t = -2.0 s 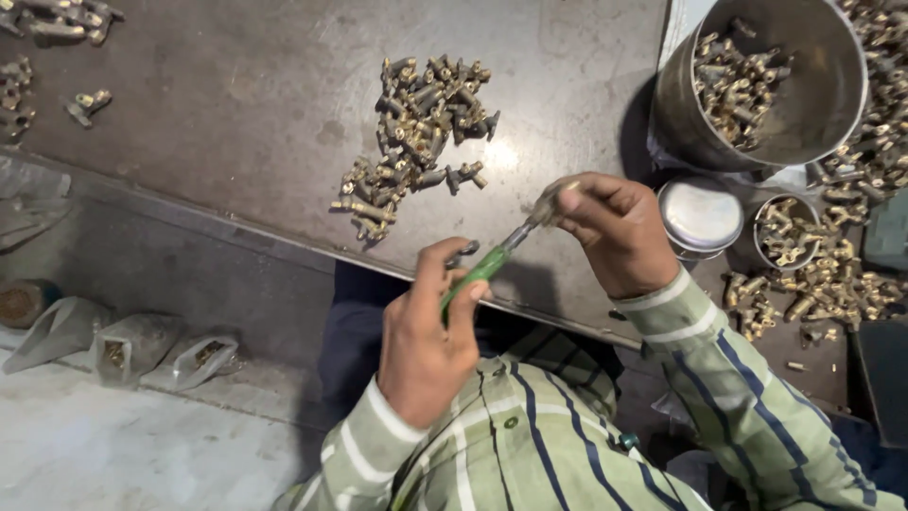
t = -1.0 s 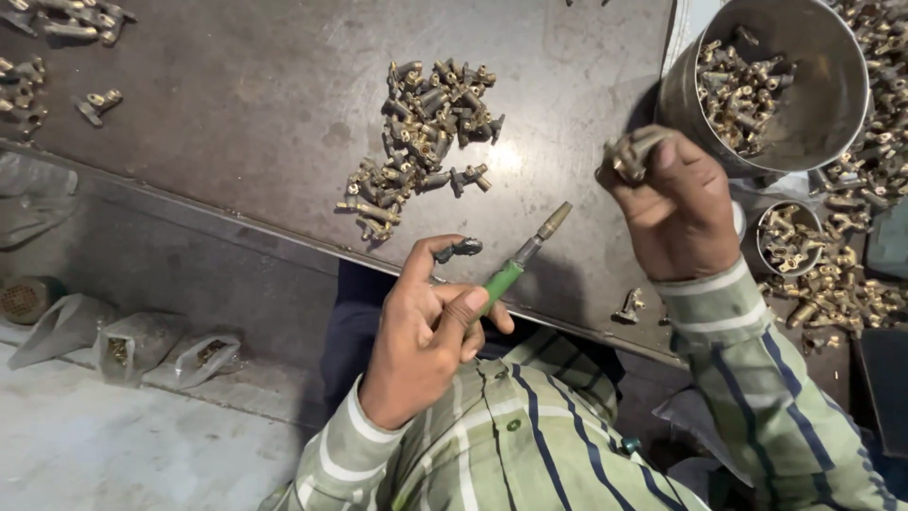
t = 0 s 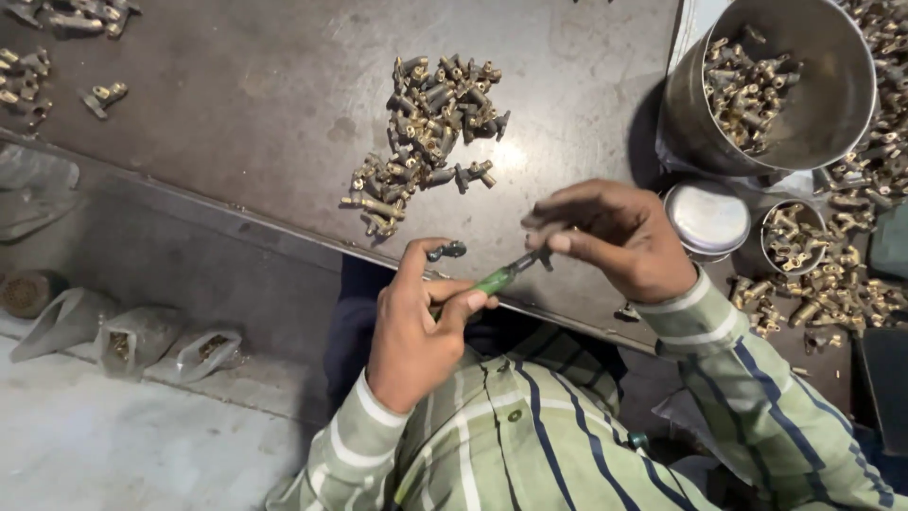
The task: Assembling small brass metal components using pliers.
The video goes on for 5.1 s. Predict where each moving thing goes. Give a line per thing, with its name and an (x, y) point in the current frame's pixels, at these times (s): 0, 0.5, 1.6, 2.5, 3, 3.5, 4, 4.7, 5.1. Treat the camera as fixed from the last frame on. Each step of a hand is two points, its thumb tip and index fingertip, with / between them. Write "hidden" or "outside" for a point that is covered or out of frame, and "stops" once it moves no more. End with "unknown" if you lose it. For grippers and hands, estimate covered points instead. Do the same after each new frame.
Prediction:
green-handled tool: (494, 282) (488, 273) (441, 257) (376, 319) (457, 309) (583, 305) (605, 333) (604, 324) (581, 300)
brass valve body: (472, 175) (472, 175) (493, 205) (389, 291) (537, 239) hidden hidden hidden hidden
left hand: (474, 292)/(456, 245) (474, 286)/(446, 240) (434, 271)/(411, 228) (381, 324)/(350, 297) (446, 283)/(432, 238) (479, 304)/(460, 221) (452, 274)/(507, 226) (457, 299)/(520, 239) (492, 302)/(483, 223)
right hand: (560, 235)/(548, 200) (561, 237)/(549, 223) (507, 217)/(499, 197) (476, 235)/(462, 224) (549, 202)/(508, 211) (555, 266)/(536, 242) (558, 286)/(534, 264) (562, 269)/(533, 251) (552, 243)/(521, 229)

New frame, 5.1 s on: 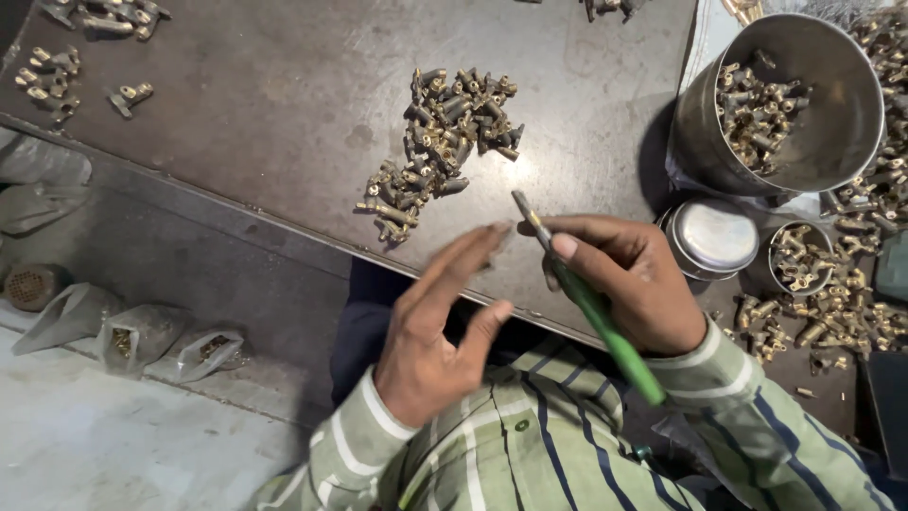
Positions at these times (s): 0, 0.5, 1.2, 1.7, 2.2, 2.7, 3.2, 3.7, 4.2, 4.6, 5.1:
green-handled tool: (590, 305) (482, 258) (493, 263) (499, 273) (507, 282) (510, 271) (488, 278) (506, 279) (496, 292) (498, 290) (507, 300)
brass valve body: hidden (591, 189) (557, 221) (556, 225) (565, 224) (574, 219) (564, 227) (643, 183) (630, 206) (595, 226) (583, 250)
left hand: (502, 303)/(498, 224) (452, 278)/(434, 239) (462, 280)/(462, 244) (474, 292)/(458, 247) (486, 290)/(484, 264) (497, 282)/(478, 241) (469, 290)/(454, 243) (479, 297)/(464, 247) (468, 304)/(461, 245) (476, 301)/(462, 247) (485, 310)/(469, 260)
right hand: (562, 247)/(532, 232) (617, 179)/(586, 166) (581, 211)/(560, 202) (568, 228)/(558, 216) (576, 221)/(568, 205) (602, 207)/(589, 184) (584, 232)/(565, 220) (681, 179)/(653, 159) (665, 206)/(630, 176) (625, 224)/(598, 196) (613, 236)/(582, 210)

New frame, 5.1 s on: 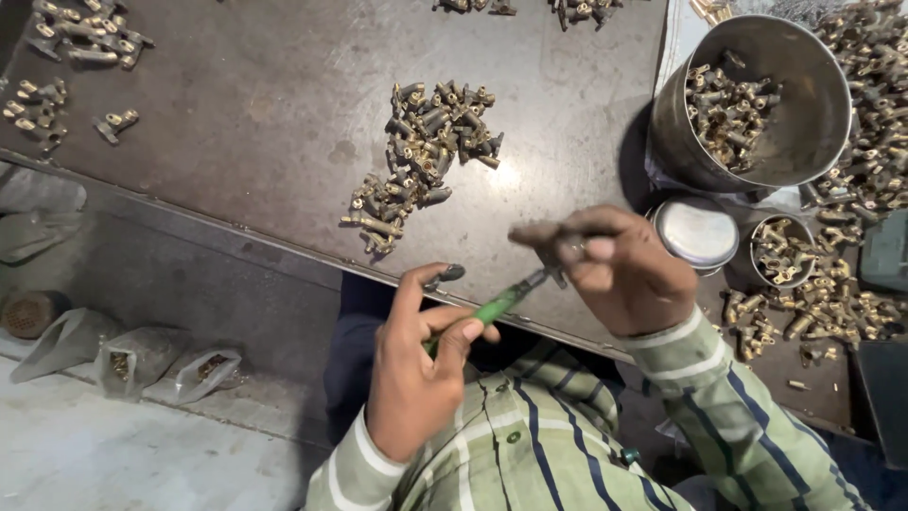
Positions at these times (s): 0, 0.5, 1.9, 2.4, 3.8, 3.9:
green-handled tool: (494, 308) (480, 299) (435, 282) (465, 293) (600, 325) (604, 340)
brass valve body: hidden hidden (506, 230) (517, 268) hidden hidden
left hand: (472, 319)/(454, 270) (456, 314)/(433, 259) (421, 298)/(391, 263) (436, 337)/(453, 291) (478, 330)/(464, 254) (457, 319)/(476, 252)
right hand: (593, 240)/(561, 216) (575, 245)/(564, 226) (521, 241)/(510, 221) (513, 242)/(499, 268) (567, 280)/(545, 254) (565, 296)/(541, 266)

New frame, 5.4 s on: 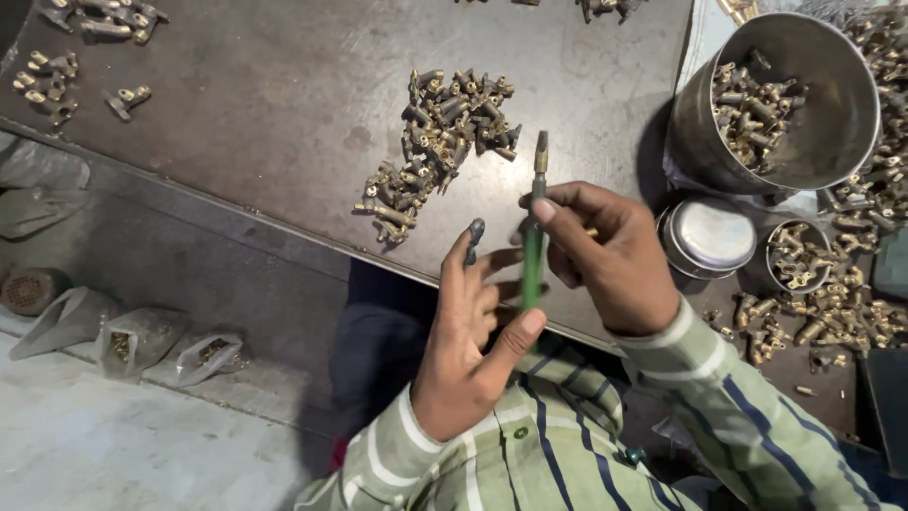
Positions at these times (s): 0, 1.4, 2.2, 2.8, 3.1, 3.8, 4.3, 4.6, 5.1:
green-handled tool: (533, 248) (491, 264) (506, 272) (500, 266) (504, 286) (499, 291) (489, 288) (471, 273) (442, 272)
brass valve body: hidden (565, 213) (595, 204) (565, 228) (648, 169) (579, 245) (566, 240) (823, 73) hidden
left hand: (533, 317)/(477, 226) (467, 292)/(462, 256) (486, 287)/(471, 256) (471, 289)/(464, 263) (472, 290)/(481, 268) (474, 304)/(454, 265) (465, 305)/(443, 263) (447, 289)/(423, 251) (420, 291)/(395, 262)
right hand: (547, 210)/(529, 215) (587, 210)/(572, 204) (600, 206)/(587, 204) (591, 208)/(571, 205) (665, 179)/(646, 170) (639, 223)/(601, 208) (579, 248)/(570, 226) (839, 99)/(829, 99) (501, 170)/(503, 161)

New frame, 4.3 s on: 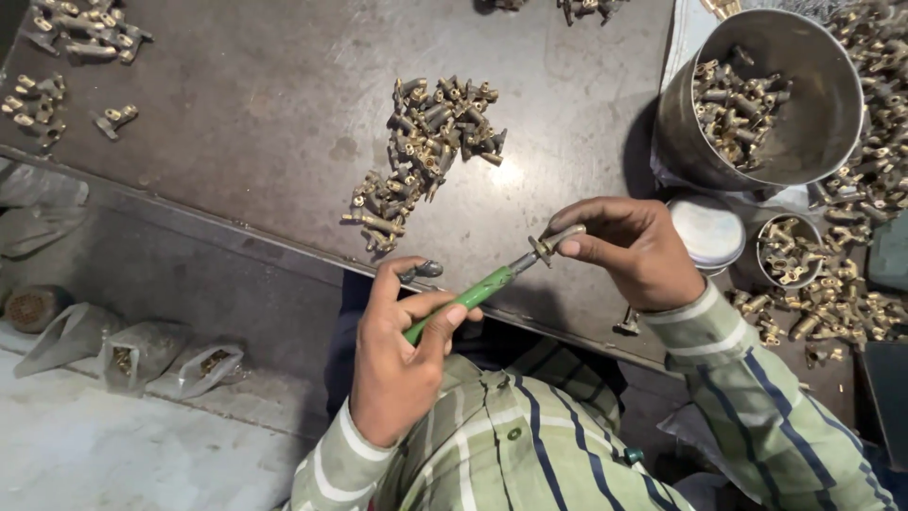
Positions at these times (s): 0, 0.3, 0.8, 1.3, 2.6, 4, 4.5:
green-handled tool: (480, 291) (461, 277) (433, 276) (397, 297) (438, 298) (599, 331) (606, 337)
brass valve body: (556, 241) (805, 71) hidden hidden hidden hidden hidden
brass valve body: hidden hidden (461, 144) (446, 172) (489, 244) hidden hidden
left hand: (456, 308)/(434, 267) (439, 293)/(413, 256) (412, 296)/(387, 268) (379, 317)/(352, 292) (436, 327)/(417, 282) (466, 326)/(469, 244) (435, 320)/(499, 244)
right hand: (569, 250)/(559, 228) (821, 96)/(811, 96) (492, 174)/(494, 164) (423, 208)/(447, 165) (492, 268)/(496, 262) (569, 294)/(544, 258) (575, 298)/(544, 264)

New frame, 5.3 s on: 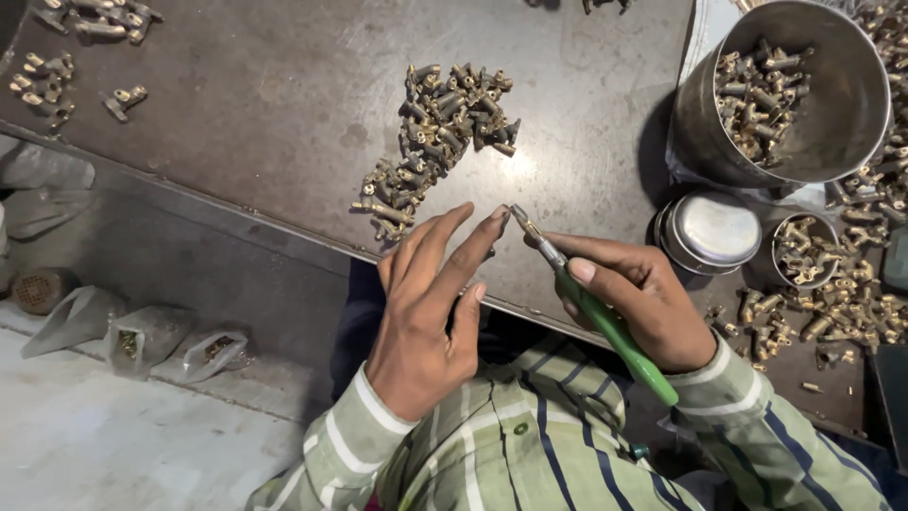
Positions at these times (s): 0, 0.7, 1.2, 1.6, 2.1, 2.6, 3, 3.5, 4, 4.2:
green-handled tool: (599, 315) (472, 250) (493, 279) (491, 282) (502, 276) (505, 271) (505, 283) (502, 286) (521, 288) (504, 281)
brass valve body: hidden (566, 214) (587, 227) (579, 233) (568, 222) (575, 220) (594, 228) (571, 224) (632, 181) (581, 217)
left hand: (473, 289)/(499, 215) (438, 282)/(416, 247) (455, 290)/(440, 254) (452, 298)/(437, 257) (470, 299)/(453, 258) (486, 296)/(472, 262) (477, 298)/(461, 254) (472, 304)/(467, 270) (487, 300)/(495, 268) (485, 297)/(466, 257)
right hand: (579, 271)/(540, 243) (586, 199)/(557, 184) (601, 224)/(571, 184) (599, 224)/(580, 185) (589, 213)/(573, 213) (596, 211)/(579, 212) (607, 216)/(571, 216) (592, 220)/(579, 207) (665, 174)/(641, 162) (603, 214)/(584, 197)

